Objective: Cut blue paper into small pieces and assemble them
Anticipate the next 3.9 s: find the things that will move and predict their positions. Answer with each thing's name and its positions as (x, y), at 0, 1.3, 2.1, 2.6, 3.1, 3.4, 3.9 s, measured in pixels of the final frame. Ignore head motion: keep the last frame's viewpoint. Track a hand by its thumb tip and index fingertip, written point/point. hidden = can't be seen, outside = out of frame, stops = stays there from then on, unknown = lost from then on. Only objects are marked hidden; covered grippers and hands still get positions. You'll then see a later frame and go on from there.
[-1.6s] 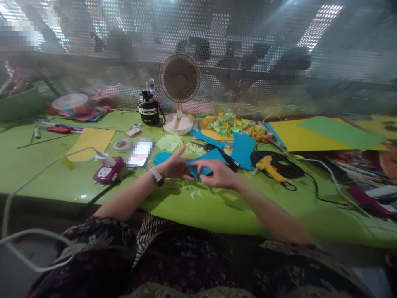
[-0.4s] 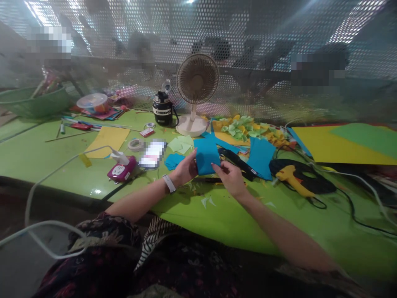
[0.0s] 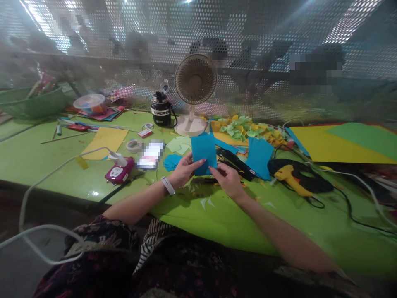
blue paper sheet: (204, 155) (211, 160) (211, 159) stops
left hand: (206, 160)/(205, 153) (210, 163)/(206, 173) (214, 176)/(213, 167) (214, 175)/(213, 169) (213, 174)/(211, 166) stops
right hand: (209, 168)/(218, 177) (220, 158)/(222, 167) (217, 161)/(222, 167) (217, 161)/(222, 167) (215, 161)/(222, 169) (216, 160)/(223, 168) (212, 163)/(222, 170)

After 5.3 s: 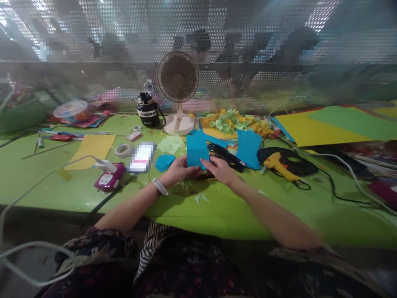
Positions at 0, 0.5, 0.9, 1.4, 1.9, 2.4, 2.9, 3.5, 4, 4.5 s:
blue paper sheet: (197, 151) (195, 156) (199, 153) (199, 153) (196, 150) (189, 144) (193, 155) (195, 157) (194, 165) (194, 164)
black and yellow utility knife: (208, 176) (208, 176) (208, 176) (208, 176) (208, 176) (208, 176) (214, 178) (225, 164) (220, 173) (221, 177)
left hand: (202, 169)/(199, 162) (200, 166)/(197, 159) (197, 164)/(193, 153) (190, 157)/(190, 149) (190, 157)/(185, 144) (185, 152)/(180, 140) (191, 159)/(186, 157) (192, 159)/(187, 162) (190, 164)/(185, 159) (190, 176)/(198, 170)
right hand: (199, 161)/(207, 168) (197, 163)/(209, 170) (201, 159)/(213, 167) (202, 160)/(212, 167) (202, 165)/(202, 167) (208, 161)/(209, 162) (224, 182)/(220, 178) (230, 171)/(229, 165) (227, 176)/(221, 171) (223, 180)/(219, 174)

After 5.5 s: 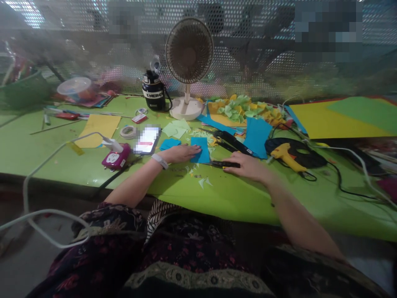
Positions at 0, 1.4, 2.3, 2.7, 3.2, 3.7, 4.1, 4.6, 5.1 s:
blue paper sheet: (200, 151) (203, 157) (206, 158) (206, 153) (217, 129) (217, 134) (203, 142) (207, 147) (209, 148)
black and yellow utility knife: (227, 164) (230, 154) (220, 148) (231, 154) (247, 164) stops
left hand: (194, 156)/(201, 151) (198, 158)/(198, 147) (202, 162)/(201, 155) (200, 160)/(201, 152) (192, 143)/(192, 135) (197, 131)/(200, 147) (200, 139)/(197, 141) (203, 141)/(204, 144) (206, 148)/(206, 148)
right hand: (223, 168)/(219, 163) (226, 158)/(224, 153) (215, 151)/(214, 146) (200, 145)/(198, 137) (220, 124)/(222, 120) (223, 131)/(222, 128) (201, 157)/(199, 154) (211, 145)/(215, 146) (214, 142)/(218, 137)

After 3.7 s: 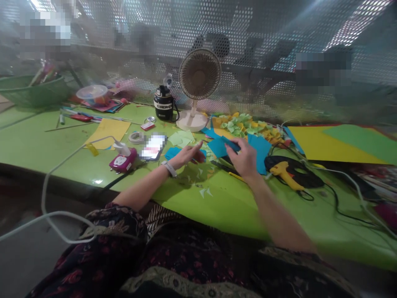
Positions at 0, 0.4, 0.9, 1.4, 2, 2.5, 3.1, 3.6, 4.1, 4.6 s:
blue paper sheet: (221, 147) (208, 153) (211, 158) (212, 159) (212, 158) (211, 160) (209, 157) (206, 153) (210, 151) (210, 153)
left hand: (203, 142)/(204, 157) (205, 150)/(202, 152) (208, 153)/(208, 155) (210, 160)/(209, 159) (211, 158)/(211, 157) (212, 161)/(211, 158) (212, 166)/(210, 162) (209, 165)/(208, 160) (205, 162)/(204, 154) (205, 161)/(204, 149)
right hand: (227, 145)/(226, 142) (204, 167)/(203, 164) (215, 156)/(219, 158) (218, 154)/(222, 150) (219, 154)/(225, 164) (218, 154)/(224, 164) (214, 158)/(219, 164) (209, 164)/(216, 169) (213, 160)/(219, 167) (211, 164)/(216, 168)

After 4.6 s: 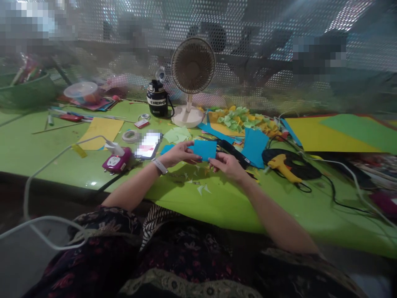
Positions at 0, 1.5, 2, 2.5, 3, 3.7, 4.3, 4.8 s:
blue paper sheet: (205, 150) (190, 137) (188, 135) (188, 135) (190, 137) (193, 147) stops
black and yellow utility knife: (248, 174) (229, 152) (226, 150) (226, 150) (222, 153) (218, 157) (217, 157) (215, 159)
left hand: (201, 158)/(200, 146) (190, 134)/(186, 138) (188, 132)/(185, 135) (188, 133)/(185, 136) (190, 135)/(187, 137) (196, 140)/(194, 143) (192, 137)/(191, 139) (193, 138)/(193, 141)
right hand: (207, 160)/(212, 164) (225, 158)/(223, 153) (225, 154)/(221, 146) (225, 154)/(221, 146) (222, 156)/(218, 149) (221, 159)/(215, 153) (220, 159)/(214, 152) (216, 161)/(209, 154)

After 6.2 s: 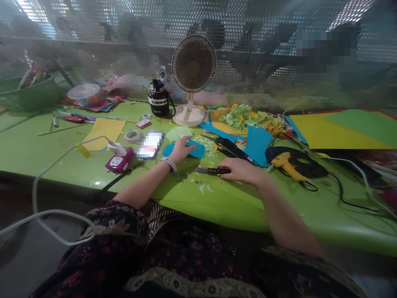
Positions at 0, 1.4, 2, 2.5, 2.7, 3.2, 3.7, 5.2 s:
blue paper sheet: (258, 145) (258, 145) (262, 144) (265, 145) (266, 144) (267, 145) (261, 129) (210, 145)
right hand: (222, 175)/(216, 172) (254, 160)/(251, 151) (258, 155)/(256, 148) (258, 145)/(264, 152) (257, 144)/(267, 152) (254, 151)/(256, 154) (256, 133)/(255, 133) (217, 151)/(222, 155)

